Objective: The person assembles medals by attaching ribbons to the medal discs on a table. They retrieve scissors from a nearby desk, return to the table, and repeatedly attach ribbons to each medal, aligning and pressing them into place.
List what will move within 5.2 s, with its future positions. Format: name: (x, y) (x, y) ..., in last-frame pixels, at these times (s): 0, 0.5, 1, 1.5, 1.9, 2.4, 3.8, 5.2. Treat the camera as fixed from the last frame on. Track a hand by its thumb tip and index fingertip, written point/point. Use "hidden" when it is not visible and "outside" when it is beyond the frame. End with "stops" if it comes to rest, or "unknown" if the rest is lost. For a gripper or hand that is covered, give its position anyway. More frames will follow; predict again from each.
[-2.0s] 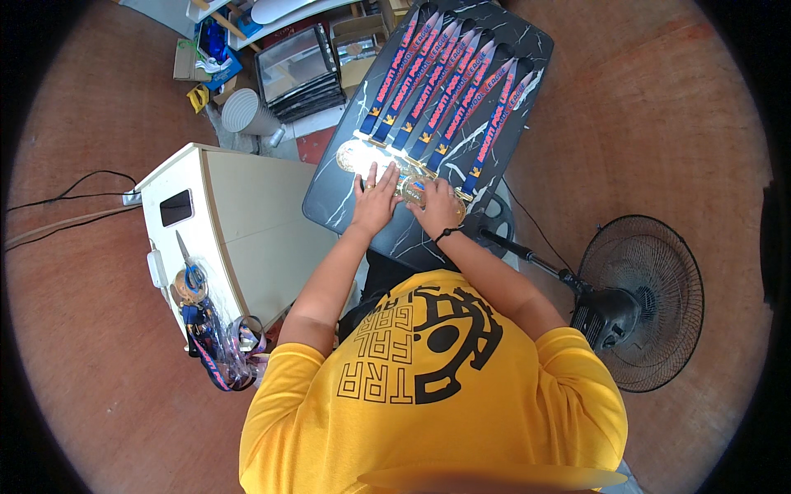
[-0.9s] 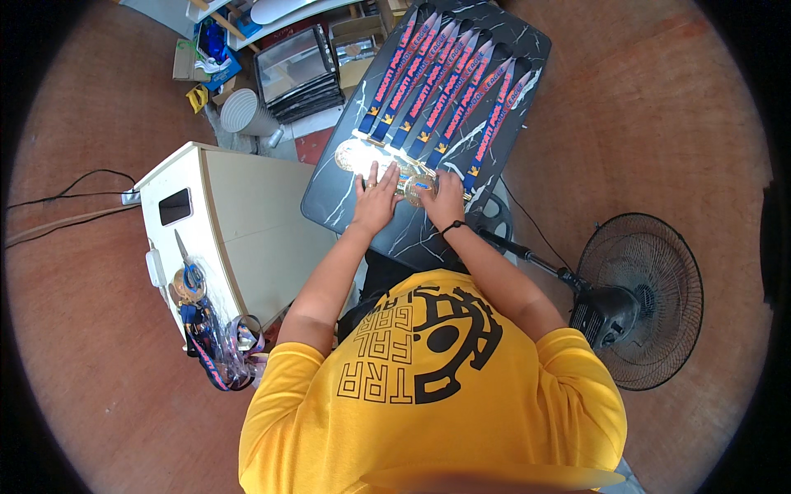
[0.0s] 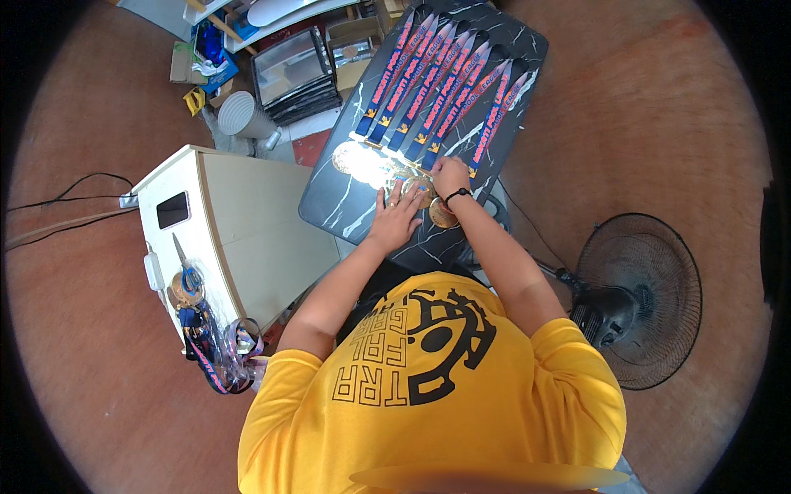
right hand: (433, 170)/(437, 167) (446, 131)/(455, 129) (464, 74)/(483, 58) (456, 68)/(476, 55) (474, 64)/(488, 51) (473, 66)/(480, 46) (456, 197)/(463, 196) (432, 171)/(439, 168)

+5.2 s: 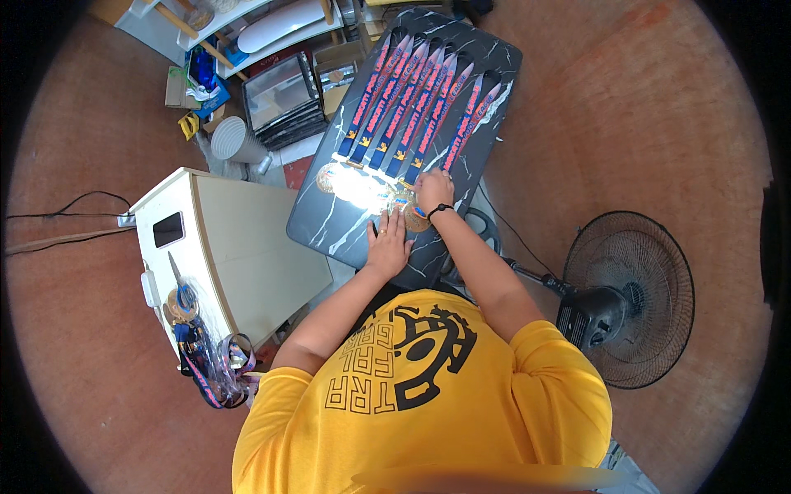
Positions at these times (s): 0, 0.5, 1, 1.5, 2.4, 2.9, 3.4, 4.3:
right hand: (414, 188)/(421, 184) (416, 188)/(419, 185) (415, 189)/(418, 186) (416, 185)/(420, 182) (433, 200)/(439, 198) (433, 195)/(435, 191) (430, 197)/(437, 195) (429, 184)/(431, 185)

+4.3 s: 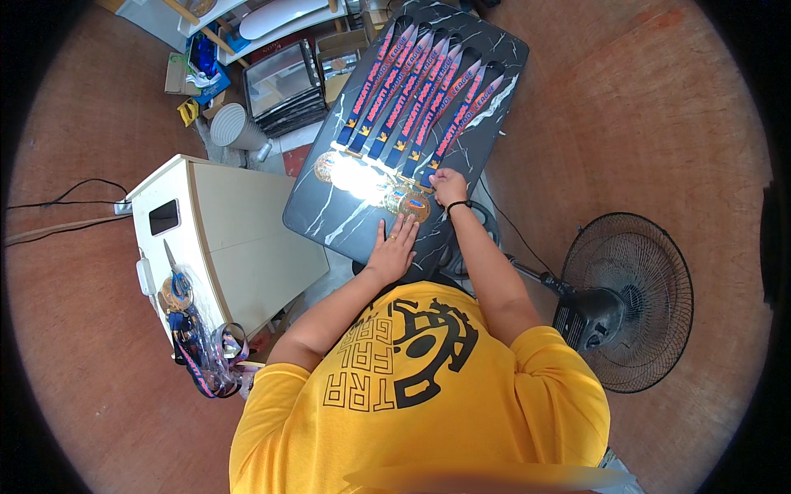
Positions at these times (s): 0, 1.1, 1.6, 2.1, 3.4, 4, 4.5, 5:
right hand: (429, 176)/(431, 177) (429, 177)/(437, 176) (429, 179)/(436, 177) (429, 177)/(438, 176) (385, 154)/(378, 149) stops

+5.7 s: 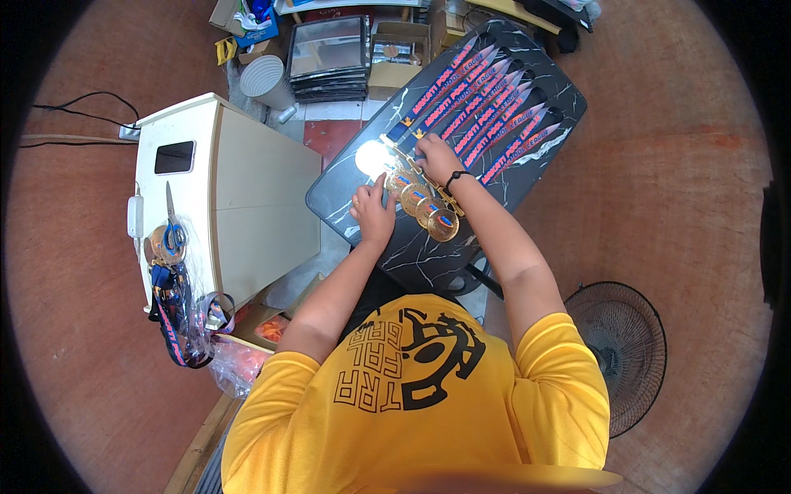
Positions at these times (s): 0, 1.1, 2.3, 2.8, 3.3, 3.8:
left hand: (395, 198)/(383, 175) (416, 212)/(396, 205) (415, 211)/(393, 203) (419, 236)/(413, 218) (429, 252)/(427, 221) (424, 245)/(417, 214)
right hand: (419, 162)/(420, 152) (437, 182)/(434, 169) (432, 179)/(429, 165) (446, 190)/(443, 179) (442, 191)/(443, 183) (437, 186)/(438, 179)

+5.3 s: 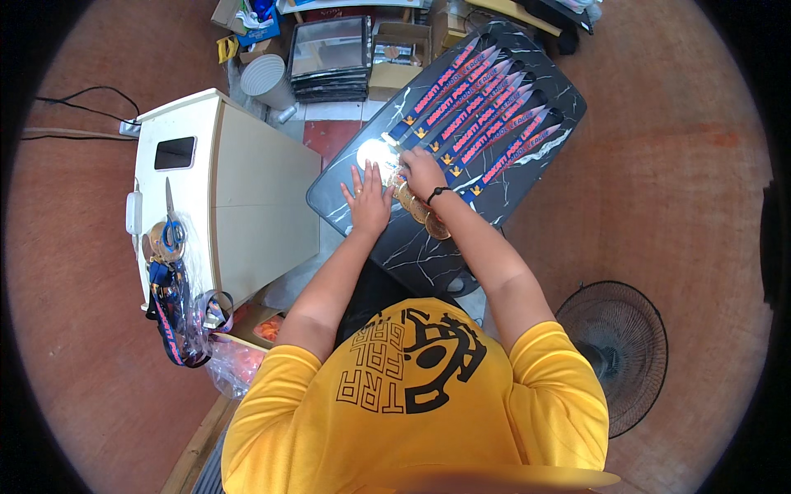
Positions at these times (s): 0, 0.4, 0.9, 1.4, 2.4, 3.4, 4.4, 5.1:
left hand: (392, 187)/(374, 163) (385, 180)/(370, 157) (379, 173)/(358, 148) (381, 173)/(366, 150) (403, 191)/(394, 165) (418, 225)/(414, 196) (435, 260)/(443, 233) (433, 260)/(438, 232)
right hand: (402, 169)/(404, 162) (401, 164)/(402, 158) (392, 160)/(391, 147) (390, 160)/(394, 148) (437, 201)/(442, 192) (451, 208)/(457, 202) (456, 201)/(459, 200) (470, 175)/(477, 183)

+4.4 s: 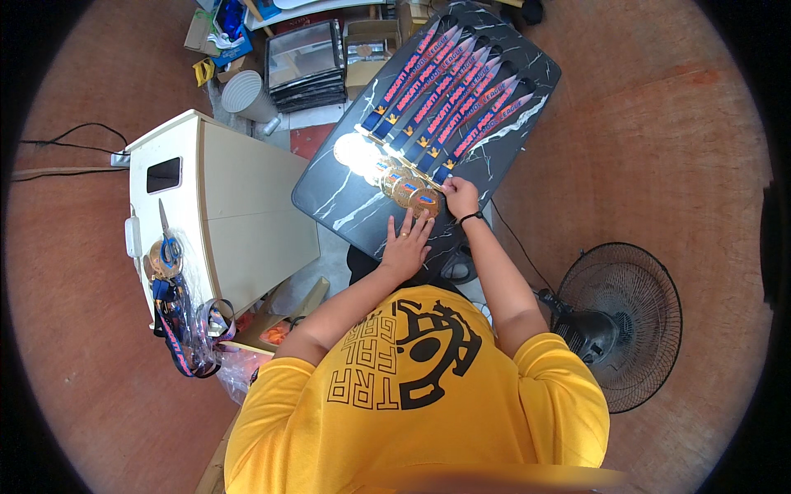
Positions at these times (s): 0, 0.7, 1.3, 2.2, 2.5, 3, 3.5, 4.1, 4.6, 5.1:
right hand: (442, 187)/(445, 185) (452, 159)/(461, 166) (483, 106)/(502, 94) (476, 89)/(495, 78) (478, 107)/(498, 95) (459, 101)/(468, 84) (456, 94)/(468, 77) (457, 91)/(473, 77) (449, 92)/(467, 75) (439, 85)/(457, 69)

